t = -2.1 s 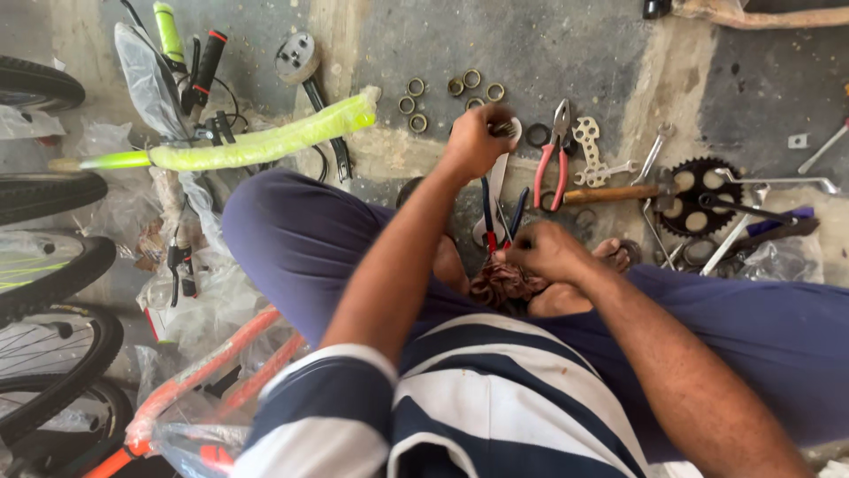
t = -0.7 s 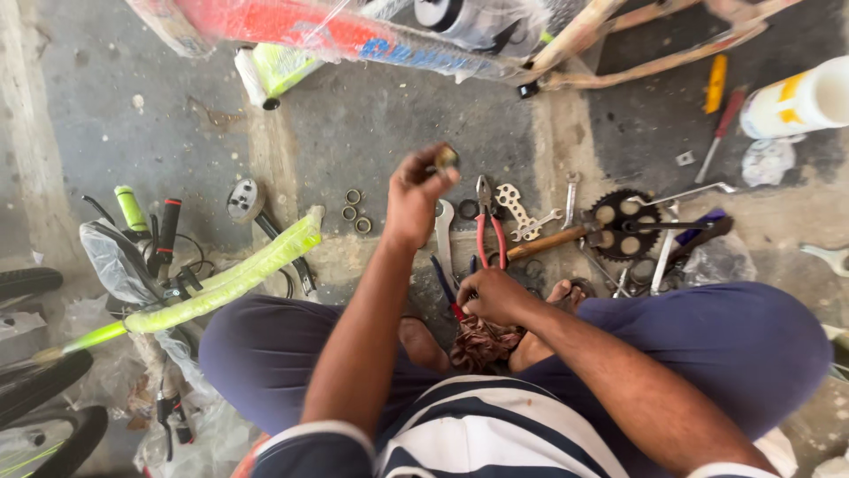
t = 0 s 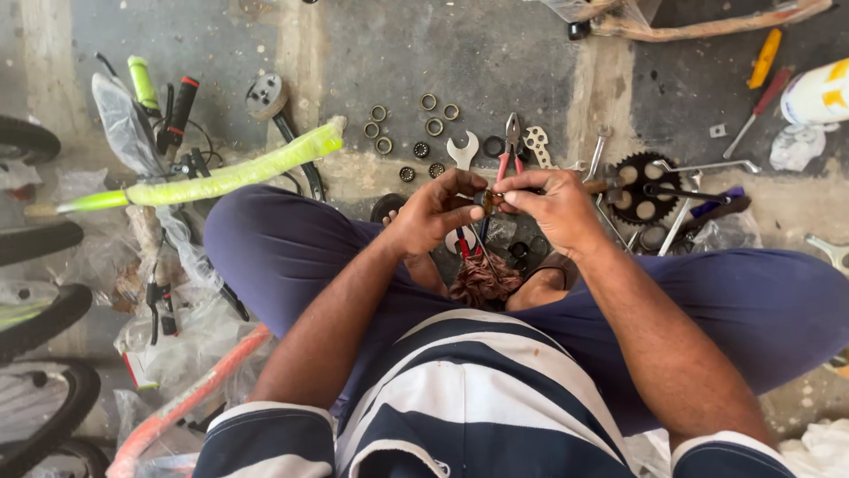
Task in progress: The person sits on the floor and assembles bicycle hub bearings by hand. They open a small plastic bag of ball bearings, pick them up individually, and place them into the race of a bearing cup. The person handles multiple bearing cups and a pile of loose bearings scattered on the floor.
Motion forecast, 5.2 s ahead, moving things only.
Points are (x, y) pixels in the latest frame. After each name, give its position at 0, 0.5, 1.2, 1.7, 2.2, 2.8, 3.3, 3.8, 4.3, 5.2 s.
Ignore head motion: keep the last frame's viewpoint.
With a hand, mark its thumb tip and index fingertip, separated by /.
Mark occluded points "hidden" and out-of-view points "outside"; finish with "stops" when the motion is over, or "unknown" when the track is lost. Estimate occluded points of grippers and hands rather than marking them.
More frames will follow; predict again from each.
left hand: (478, 213)/(481, 185) (474, 203)/(482, 188) (472, 196)/(482, 191) (471, 196)/(481, 195) (469, 201)/(483, 192) stops
right hand: (507, 196)/(497, 188) (496, 204)/(495, 193) (500, 202)/(494, 192) (492, 209)/(492, 199) (507, 208)/(500, 201) (495, 205)/(490, 196) (484, 210)/(490, 200) (508, 208)/(499, 202) (496, 202)/(488, 194) (508, 218)/(507, 211)

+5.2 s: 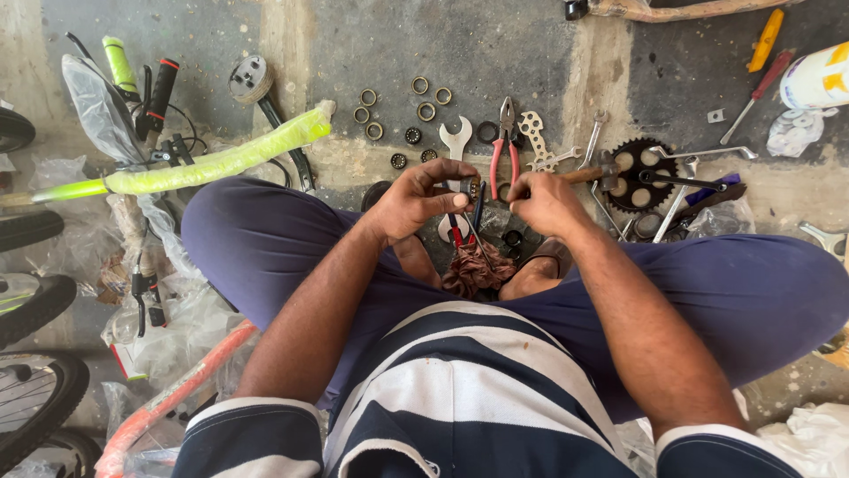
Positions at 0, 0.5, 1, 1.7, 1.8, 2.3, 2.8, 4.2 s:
small dark bearing cup: (474, 189) (472, 190) (473, 192) (471, 199) (473, 200) (412, 170) (320, 151) (360, 161)
left hand: (462, 194)/(472, 173) (461, 194)/(470, 176) (460, 191)/(471, 179) (460, 189)/(471, 186) (460, 191)/(472, 187) (399, 196)/(405, 157) (323, 161)/(313, 132) (152, 100)/(148, 89)
right hand: (504, 206)/(503, 199) (493, 192)/(486, 183) (489, 194)/(481, 185) (480, 199)/(483, 188) (478, 199)/(483, 188) (507, 183)/(506, 168) (509, 232)/(516, 211) (502, 199)/(504, 188)

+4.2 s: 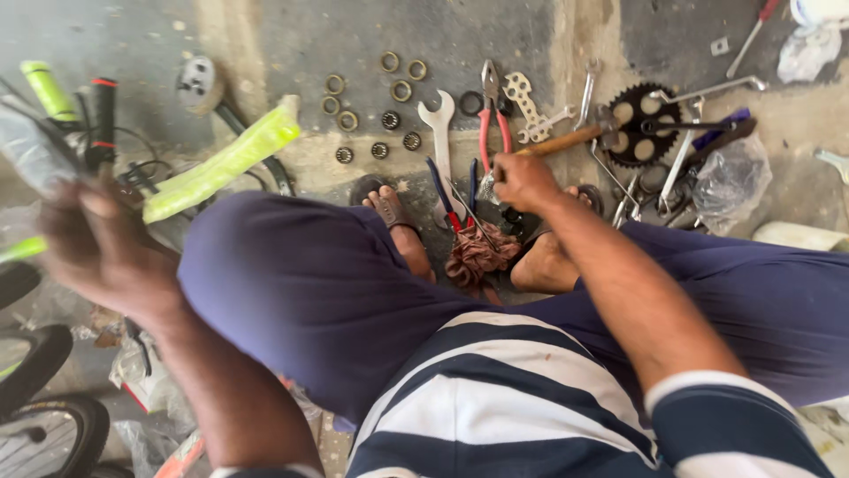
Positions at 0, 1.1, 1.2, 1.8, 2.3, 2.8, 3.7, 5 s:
small clear plastic bag: (488, 187) (488, 163) (488, 160) (483, 165) (467, 134) (446, 112) (447, 105) (508, 160)
thin metal pick tool: (475, 219) (475, 219) (475, 219) (475, 219) (475, 219) (455, 202) (511, 92) (501, 112)
left hand: (98, 189)/(88, 175) (469, 157)/(485, 149) (471, 156)/(484, 150) (470, 150)/(479, 148) (447, 137)/(455, 136) (433, 111)/(448, 111) (429, 105)/(447, 82) (499, 158)/(509, 146)
right hand: (500, 185)/(499, 173) (503, 178)/(513, 166) (504, 177)/(513, 165) (495, 172)/(506, 159) (503, 141)/(508, 135) (477, 224)/(462, 218) (514, 135)/(505, 120) (533, 150)/(521, 130)

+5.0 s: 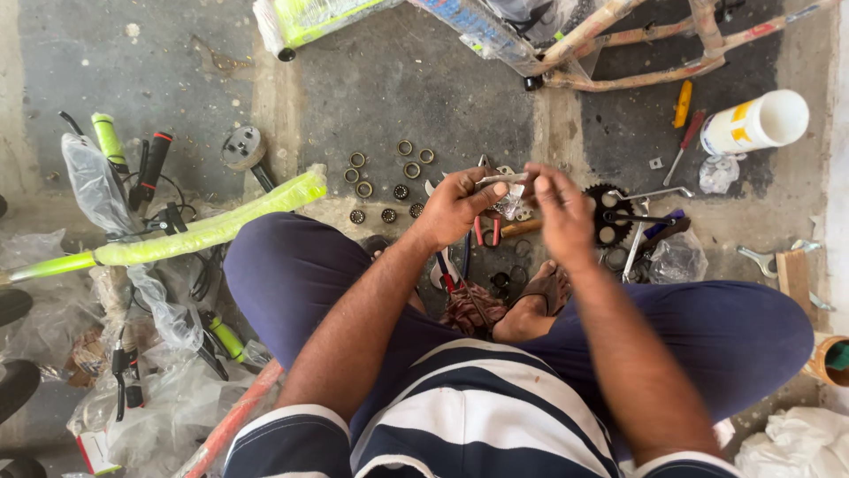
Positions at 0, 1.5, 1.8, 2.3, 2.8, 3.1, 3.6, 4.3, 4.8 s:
small clear plastic bag: (509, 197) (473, 189) (477, 214) (458, 208) (489, 197) (498, 199) (478, 197) stops
pile of small steel ball bearings: hidden hidden hidden hidden hidden hidden (491, 184) (477, 196) (477, 197)
thin metal pick tool: (504, 178) hidden (472, 292) stops
left hand: (503, 188)/(511, 185) (352, 174)/(339, 154) (132, 331)/(111, 344) (364, 210)/(357, 175) (479, 194)/(484, 186) (486, 188)/(503, 172) (449, 149)/(491, 149) (459, 149)/(493, 162) (460, 149)/(501, 160)
right hand: (529, 192)/(520, 180) (503, 196)/(511, 192) (504, 223)/(510, 218) (487, 217)/(488, 210) (558, 185)/(512, 181) (517, 191)/(494, 198) (492, 203)/(504, 183) (488, 210)/(498, 191) (497, 205)/(509, 194)

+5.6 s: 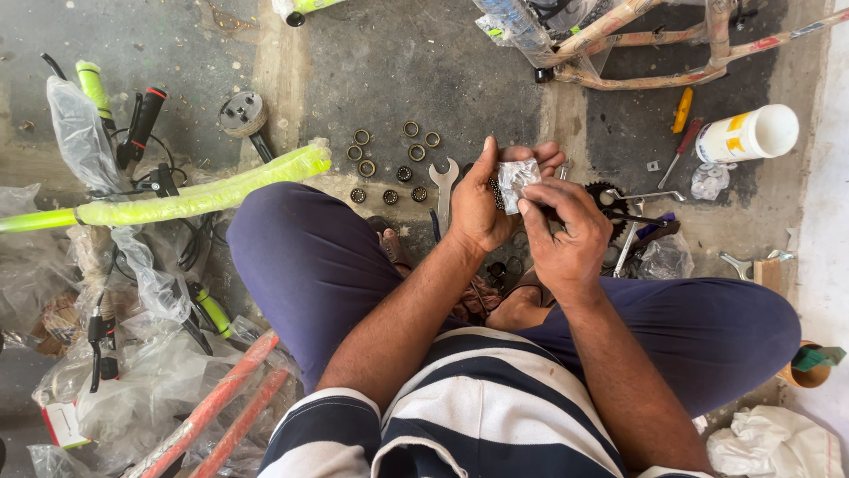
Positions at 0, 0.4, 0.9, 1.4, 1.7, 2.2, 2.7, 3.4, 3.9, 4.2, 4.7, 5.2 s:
brass-coloured bearing cup ring: (432, 138) (432, 138) (432, 138) (432, 138) (432, 138) (432, 138) (436, 139) (441, 140) (464, 129) (505, 192) (461, 203) (469, 214)
small clear plastic bag: (519, 183) (530, 182) (539, 187) (540, 184) (547, 190) hidden hidden hidden hidden hidden hidden hidden
pile of small steel ball bearings: (496, 193) (500, 194) (500, 195) (500, 196) (495, 196) (463, 198) (432, 172) (367, 118) (377, 128) (412, 166) (425, 202) (436, 204)
left hand: (485, 140)/(526, 157) (487, 140)/(527, 156) (490, 142)/(528, 159) (488, 142)/(525, 159) (485, 143)/(519, 160) (444, 142)/(489, 149) (360, 111)/(412, 108) (330, 89)/(383, 83) (337, 86)/(391, 77) (376, 111)/(427, 96) (396, 146)/(451, 128) (412, 145)/(466, 130)
right hand: (522, 201)/(529, 189) (530, 201)/(537, 195) (527, 209)/(551, 176) (547, 209)/(562, 176) (551, 205)/(563, 196) (625, 133)/(633, 136) (324, 273)/(314, 167) (446, 157)/(445, 130) (443, 145)/(458, 115) (499, 206)/(523, 153) (461, 226)/(477, 177) (462, 233)/(458, 206)

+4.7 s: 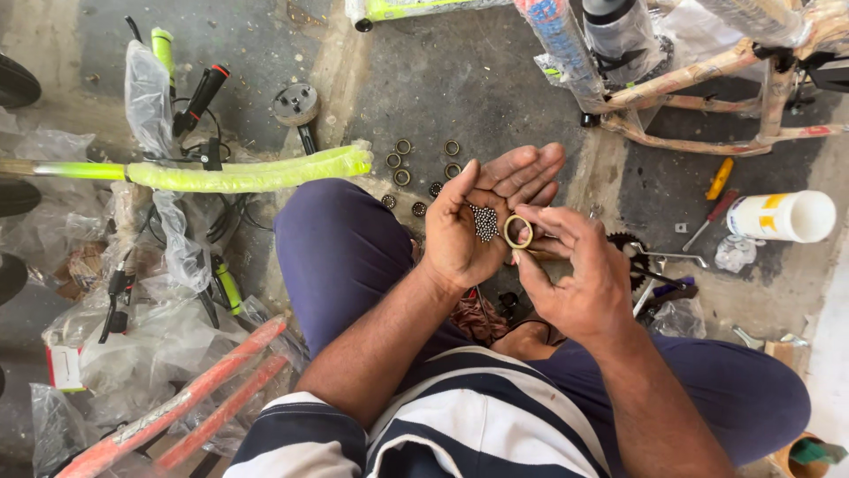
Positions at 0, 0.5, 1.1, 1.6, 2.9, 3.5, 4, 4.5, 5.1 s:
brass-coloured bearing cup ring: (517, 231) (522, 243) (522, 244) (531, 241) (518, 248) stops
left hand: (470, 163)/(529, 157) (484, 165)/(543, 162) (484, 168)/(541, 164) (482, 164)/(541, 160) (485, 169)/(544, 165) (483, 167)/(542, 166) (488, 170)/(548, 165) stops
right hand: (517, 254)/(548, 209) (515, 261)/(518, 234) (512, 262)/(510, 236) (525, 262)/(559, 217) (510, 268)/(512, 237) (518, 269)/(552, 215) (517, 270)/(531, 228) (514, 271)/(513, 244) (513, 269)/(511, 238)

